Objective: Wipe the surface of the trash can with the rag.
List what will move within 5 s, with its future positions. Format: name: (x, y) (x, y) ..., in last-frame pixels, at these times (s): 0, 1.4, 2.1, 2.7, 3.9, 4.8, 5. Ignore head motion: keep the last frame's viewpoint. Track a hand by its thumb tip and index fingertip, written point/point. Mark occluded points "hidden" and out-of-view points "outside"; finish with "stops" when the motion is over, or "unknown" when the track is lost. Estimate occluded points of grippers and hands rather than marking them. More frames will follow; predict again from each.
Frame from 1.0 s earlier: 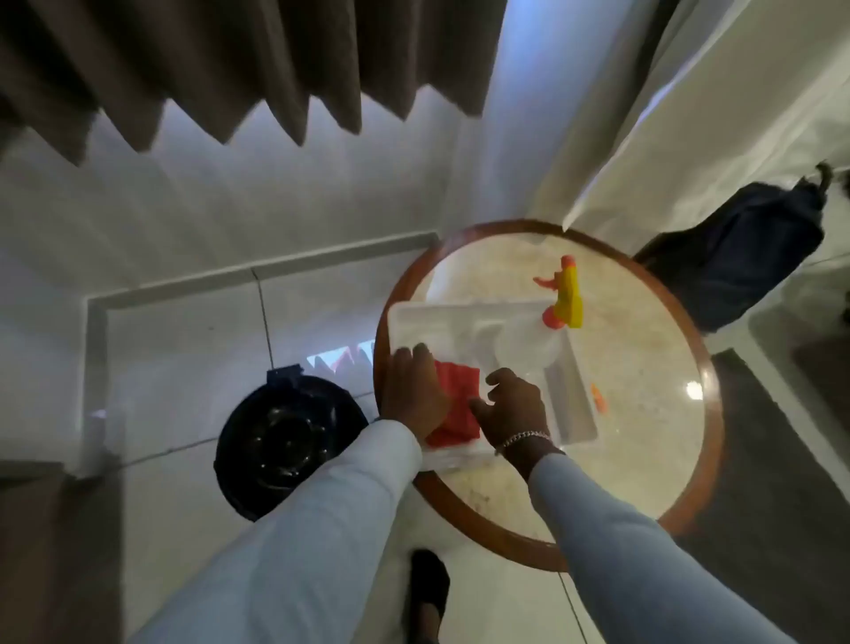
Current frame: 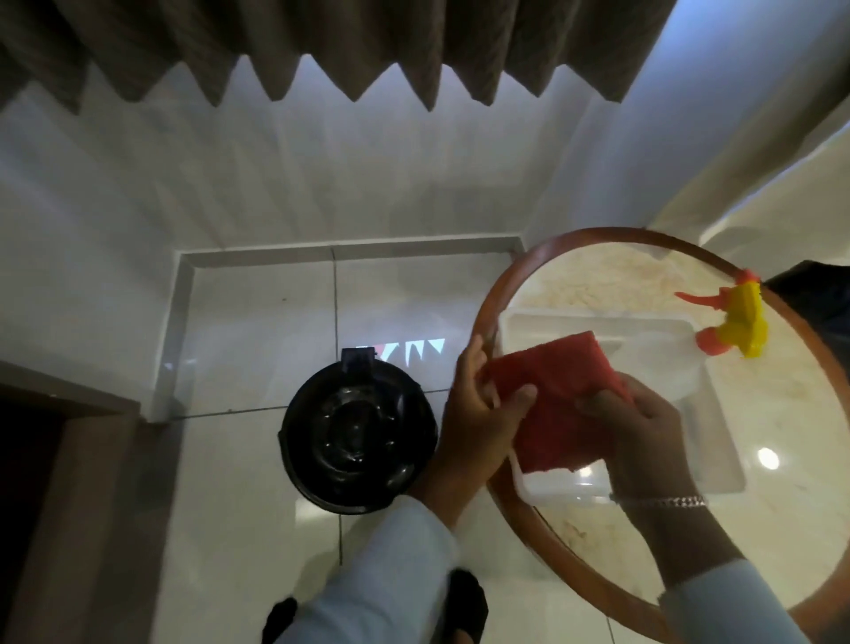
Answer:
red rag: (558, 401) (373, 411) (349, 449) (344, 456) (332, 411) (325, 446) (340, 437)
left hand: (539, 383)/(489, 334) (335, 480)/(315, 393) (325, 461)/(307, 408) (385, 482)/(376, 434) (359, 421)/(358, 389) (348, 466)/(354, 432) (370, 446)/(362, 415)
right hand: (575, 397)/(575, 393) (344, 420)/(365, 386) (313, 431)/(367, 427) (386, 411)/(390, 386) stops

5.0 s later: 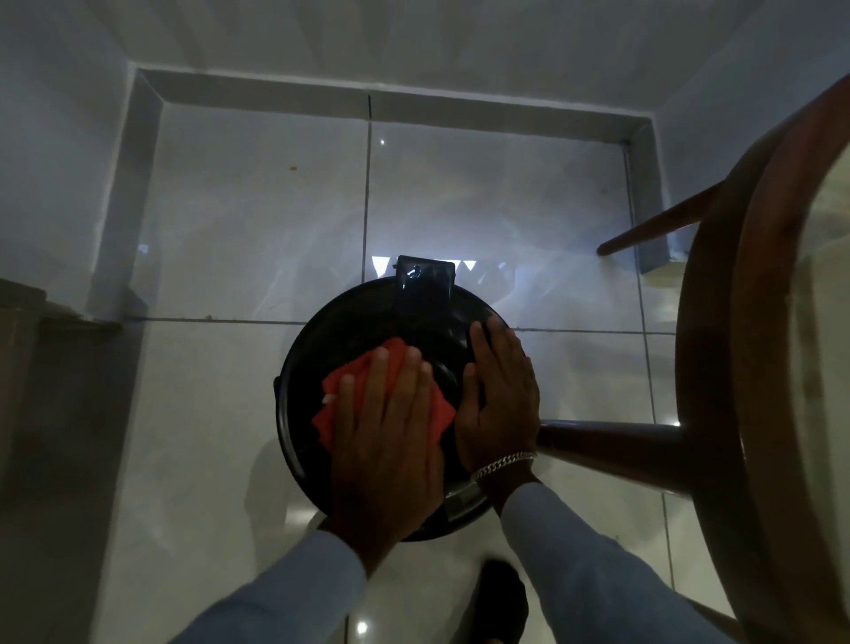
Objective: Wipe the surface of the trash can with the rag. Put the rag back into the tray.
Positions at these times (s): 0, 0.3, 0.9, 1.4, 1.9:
red rag: (384, 402) (348, 415) (378, 419) (368, 445) outside
left hand: (437, 426)/(424, 368) (386, 437)/(386, 381) (422, 443)/(420, 387) (421, 452)/(393, 403) (690, 608)/(614, 440)
right hand: (468, 369)/(480, 325) (466, 367)/(477, 323) (475, 367)/(487, 326) (473, 366)/(488, 326) outside/(595, 515)

